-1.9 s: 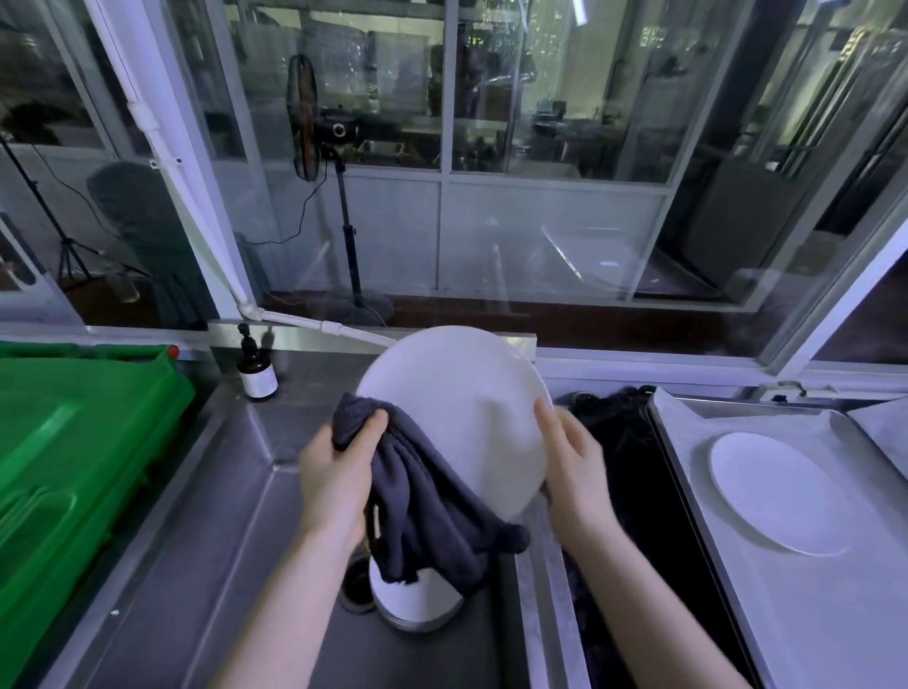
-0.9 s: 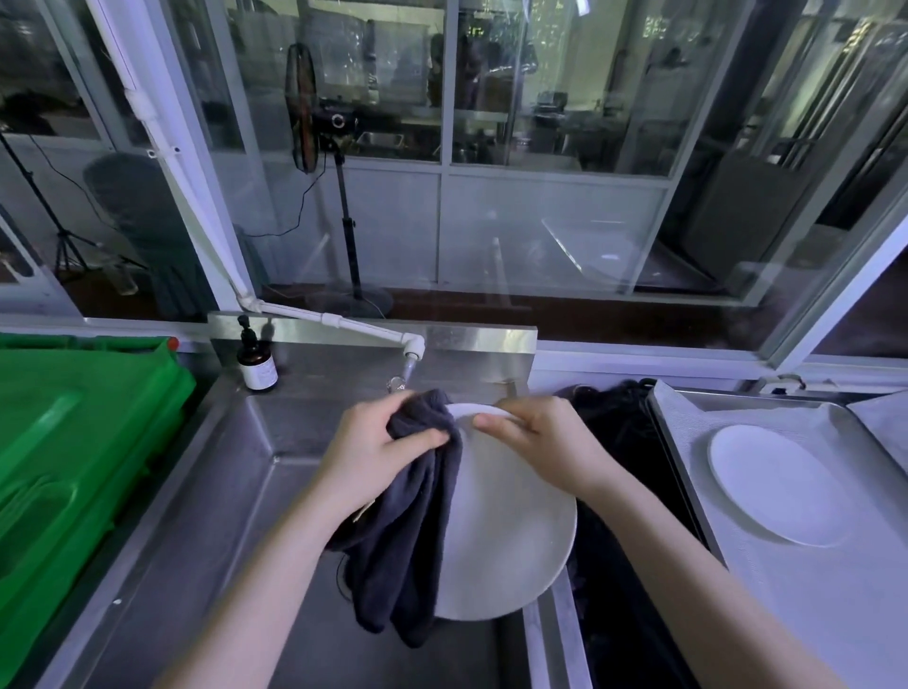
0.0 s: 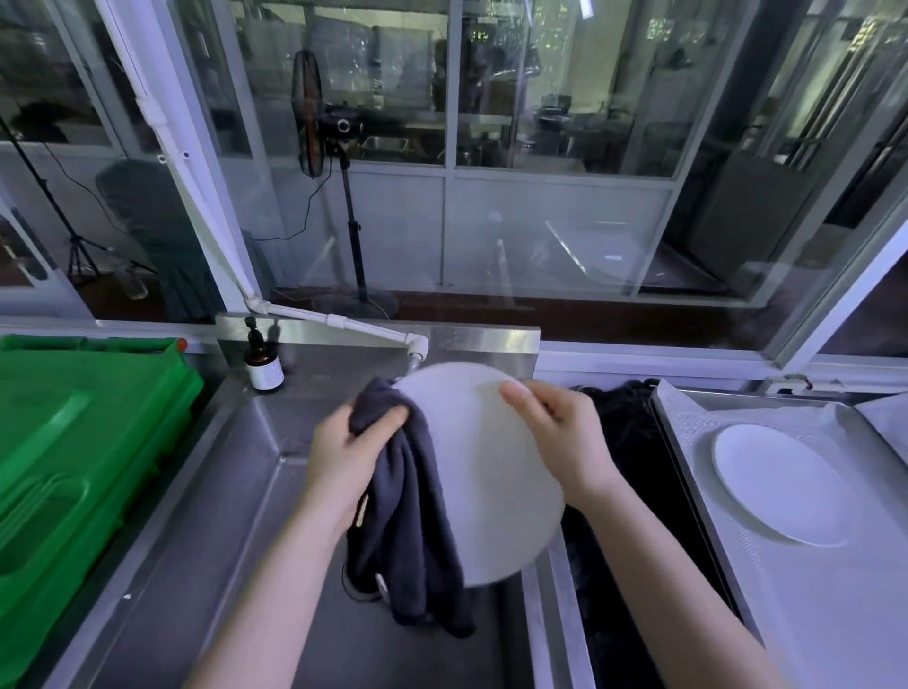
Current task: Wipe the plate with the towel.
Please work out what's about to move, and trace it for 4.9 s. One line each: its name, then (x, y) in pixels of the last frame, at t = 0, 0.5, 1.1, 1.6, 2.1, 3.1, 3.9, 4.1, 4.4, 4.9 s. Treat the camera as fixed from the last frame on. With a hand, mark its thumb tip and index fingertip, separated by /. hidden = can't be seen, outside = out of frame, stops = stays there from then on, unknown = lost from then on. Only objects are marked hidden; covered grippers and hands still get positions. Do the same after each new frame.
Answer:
white round plate: (468, 473) (487, 509) (427, 441) (444, 447) (452, 452) (464, 467) (477, 454) (470, 463) (476, 471) (501, 418)
dark grey and yellow towel: (404, 509) (391, 513) (395, 520) (355, 503) (386, 409) (436, 408) (423, 406) (420, 420) (418, 443) (425, 463)
left hand: (399, 409)/(393, 395) (440, 429)/(439, 399) (356, 443)/(360, 460) (349, 411)/(349, 428) (444, 418)/(427, 374) (459, 399)/(461, 358) (446, 410)/(450, 366) (436, 401)/(444, 366) (430, 431)/(439, 389) (435, 457)/(438, 415)
right hand: (505, 383)/(527, 425) (464, 408)/(491, 428) (494, 414)/(494, 401) (464, 486)/(425, 464) (461, 420)/(450, 440) (491, 393)/(471, 456) (508, 396)/(485, 376) (510, 396)/(491, 370) (516, 404)/(496, 381) (572, 370)/(543, 361)

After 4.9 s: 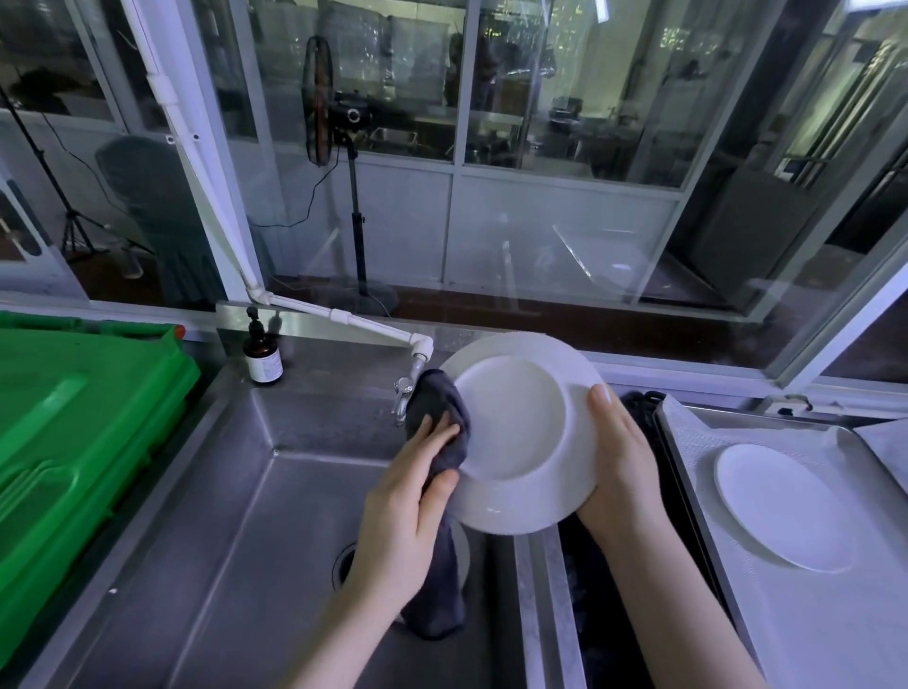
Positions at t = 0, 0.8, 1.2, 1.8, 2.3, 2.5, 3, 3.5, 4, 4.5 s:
white round plate: (515, 432) (523, 414) (473, 446) (462, 470) (498, 444) (501, 453) (504, 482) (550, 465) (654, 516) (729, 590)
dark grey and yellow towel: (437, 476) (481, 542) (491, 463) (492, 457) (469, 470) (464, 480) (459, 519) (495, 471) (630, 529) (589, 632)
left hand: (447, 470)/(452, 426) (471, 500)/(469, 448) (533, 471)/(554, 433) (514, 446)/(530, 408) (504, 471)/(511, 430) (468, 428)/(478, 391) (472, 412)/(481, 382) (527, 485)/(544, 448) (674, 548)/(689, 506) (591, 525)/(594, 506)
right hand: (592, 387)/(561, 375) (600, 384)/(567, 388) (568, 405)/(515, 409) (551, 407)/(500, 411) (563, 404)/(521, 411) (567, 406)/(528, 412) (555, 427)/(514, 436) (627, 420)/(574, 425) (745, 484)/(684, 485) (741, 543)/(747, 578)

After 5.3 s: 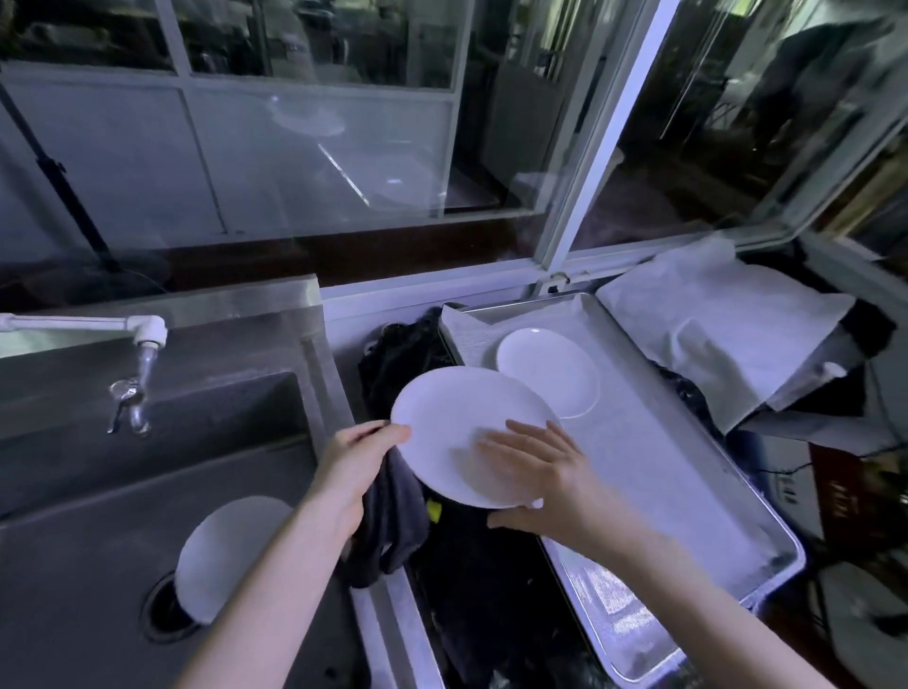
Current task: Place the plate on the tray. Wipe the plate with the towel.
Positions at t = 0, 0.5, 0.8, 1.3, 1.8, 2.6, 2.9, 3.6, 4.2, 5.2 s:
white round plate: (475, 436) (563, 387) (583, 370) (549, 367) stops
dark grey and yellow towel: (387, 519) (493, 465) (514, 441) (497, 441) (498, 447) (366, 486) (222, 581) (200, 613) (189, 617) outside
white round plate: (234, 557) (234, 557) (234, 557) (234, 557) (234, 557) (234, 557) (234, 557) (239, 556) (240, 559) (163, 539)
left hand: (412, 432)/(410, 429) (507, 391)/(509, 395) (541, 383)/(548, 366) (513, 379)/(510, 371) (514, 381)/(501, 365) (347, 406)/(333, 396) (202, 493)/(190, 492) (194, 564)/(193, 566) (189, 575)/(191, 561) outside
right hand: (488, 526)/(477, 442) (624, 412)/(622, 386) (628, 387)/(629, 363) (595, 384)/(587, 368) (593, 385)/(586, 370) (446, 408)/(435, 383) (321, 481)/(313, 455) (270, 547)/(281, 503) (272, 542)/(286, 505) (201, 475)/(184, 476)

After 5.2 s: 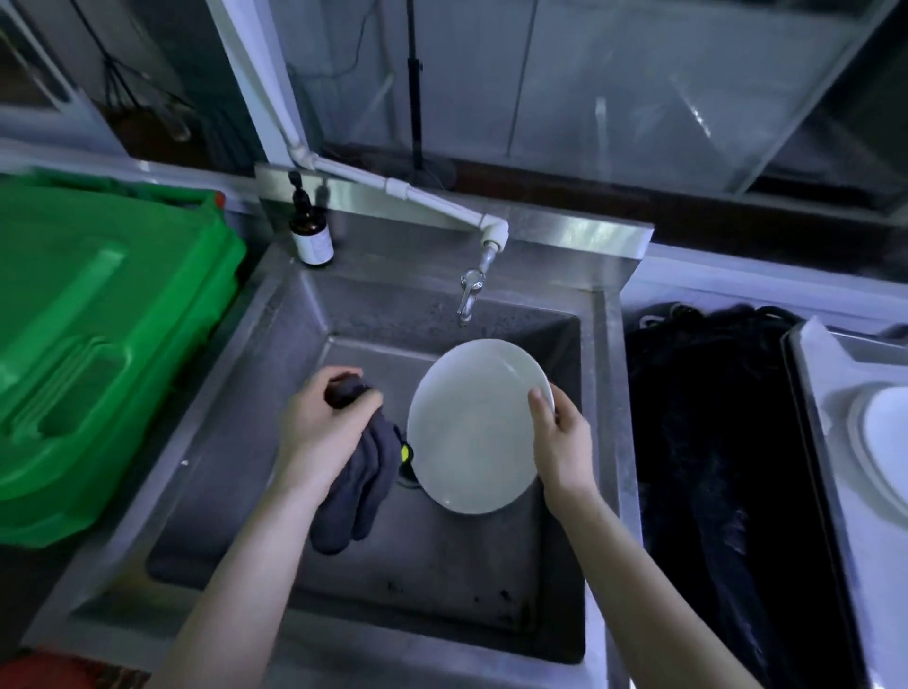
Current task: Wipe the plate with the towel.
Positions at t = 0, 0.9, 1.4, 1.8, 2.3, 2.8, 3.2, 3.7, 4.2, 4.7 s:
dark grey and yellow towel: (357, 469) (382, 375) (372, 337) (390, 342) (410, 310) (432, 398) (498, 348) (492, 342) (388, 413) (431, 413)
white round plate: (480, 426) (367, 398) (346, 369) (418, 331) (484, 348) (489, 366) (466, 358) (514, 347) (506, 402) (543, 397)
left hand: (372, 394)/(362, 376) (406, 408)/(442, 364) (401, 361)/(428, 304) (407, 392)/(445, 339) (447, 316)/(456, 275) (482, 308)/(494, 266) (531, 381)/(565, 327) (524, 379)/(554, 329) (539, 273)/(561, 237) (556, 291)/(534, 243)
right hand: (534, 390)/(519, 383) (465, 351)/(438, 348) (445, 324)/(419, 323) (526, 291)/(490, 318) (609, 303)/(556, 320) (593, 327)/(546, 363) (590, 327)/(541, 332) (642, 319)/(591, 343) (592, 321)/(575, 366) (610, 286)/(596, 331)

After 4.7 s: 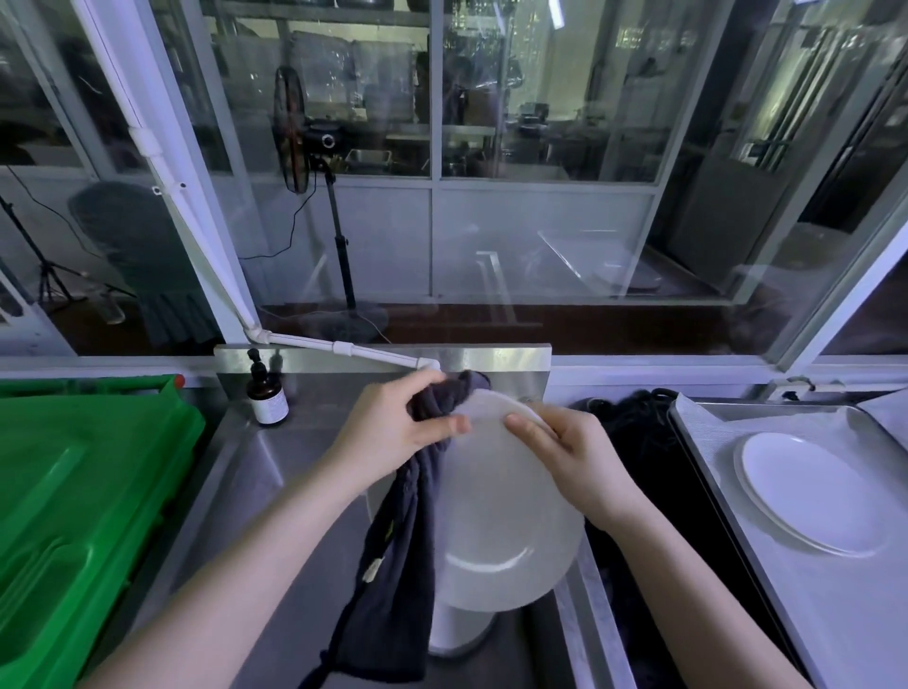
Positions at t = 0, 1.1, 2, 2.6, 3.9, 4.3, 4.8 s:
dark grey and yellow towel: (402, 533) (401, 517) (375, 511) (376, 542) (381, 511) (411, 528) (406, 528)
white round plate: (482, 500) (481, 509) (479, 487) (474, 476) (481, 481) (484, 485) (479, 491)
left hand: (475, 421)/(455, 389) (451, 454)/(437, 419) (430, 424)/(420, 407) (412, 426)/(400, 430) (432, 413)/(415, 411) (439, 421)/(419, 413) (415, 443)/(400, 445)
right hand: (508, 411)/(511, 442) (482, 412)/(513, 438) (492, 391)/(525, 427) (501, 385)/(519, 427) (488, 384)/(550, 418) (498, 394)/(549, 429) (501, 405)/(545, 445)

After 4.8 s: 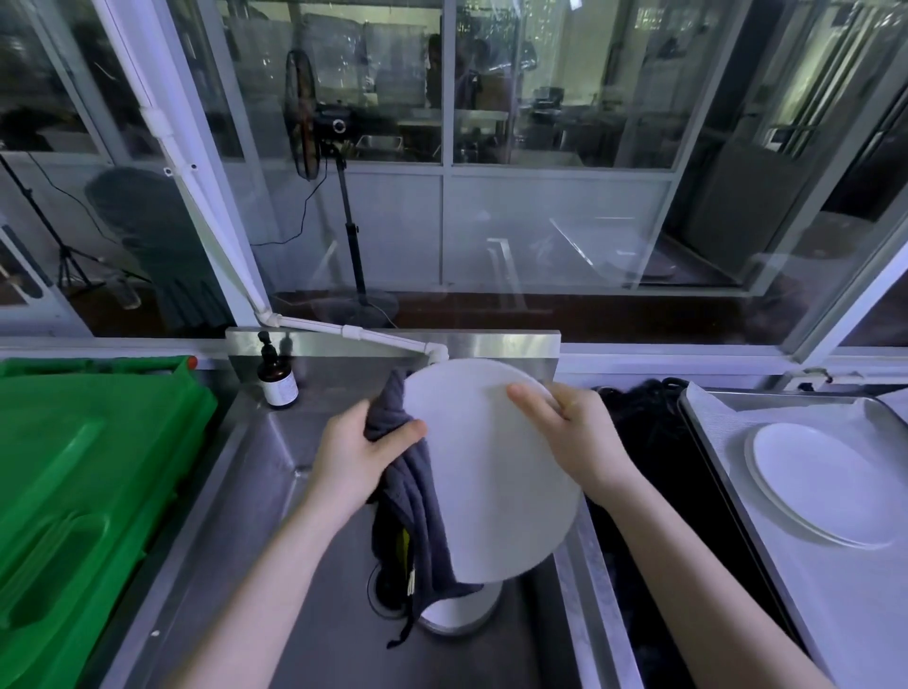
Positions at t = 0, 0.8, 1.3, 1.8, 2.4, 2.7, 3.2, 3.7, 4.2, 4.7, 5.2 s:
dark grey and yellow towel: (410, 504) (381, 503) (439, 512) (403, 509) (379, 499) (399, 503) (377, 512) (387, 517) (422, 513) (379, 512) (372, 507)
white round plate: (484, 470) (477, 468) (464, 414) (497, 512) (478, 488) (457, 429) (479, 488) (451, 451) (446, 422) (442, 437) (447, 447)
left hand: (420, 422)/(405, 423) (430, 410)/(410, 413) (388, 395)/(390, 410) (462, 439)/(445, 432) (443, 417)/(417, 412) (387, 396)/(380, 416) (439, 421)/(425, 417) (381, 407)/(376, 419) (373, 416)/(372, 430) (370, 404)/(369, 419) (296, 386)/(395, 376)
right hand: (507, 386)/(551, 426) (491, 385)/(504, 397) (536, 386)/(521, 425) (471, 401)/(504, 433) (459, 409)/(493, 419) (511, 367)/(515, 411) (461, 400)/(517, 420) (494, 381)/(496, 400) (516, 386)/(496, 415) (476, 532)/(451, 447) (462, 493)/(417, 472)

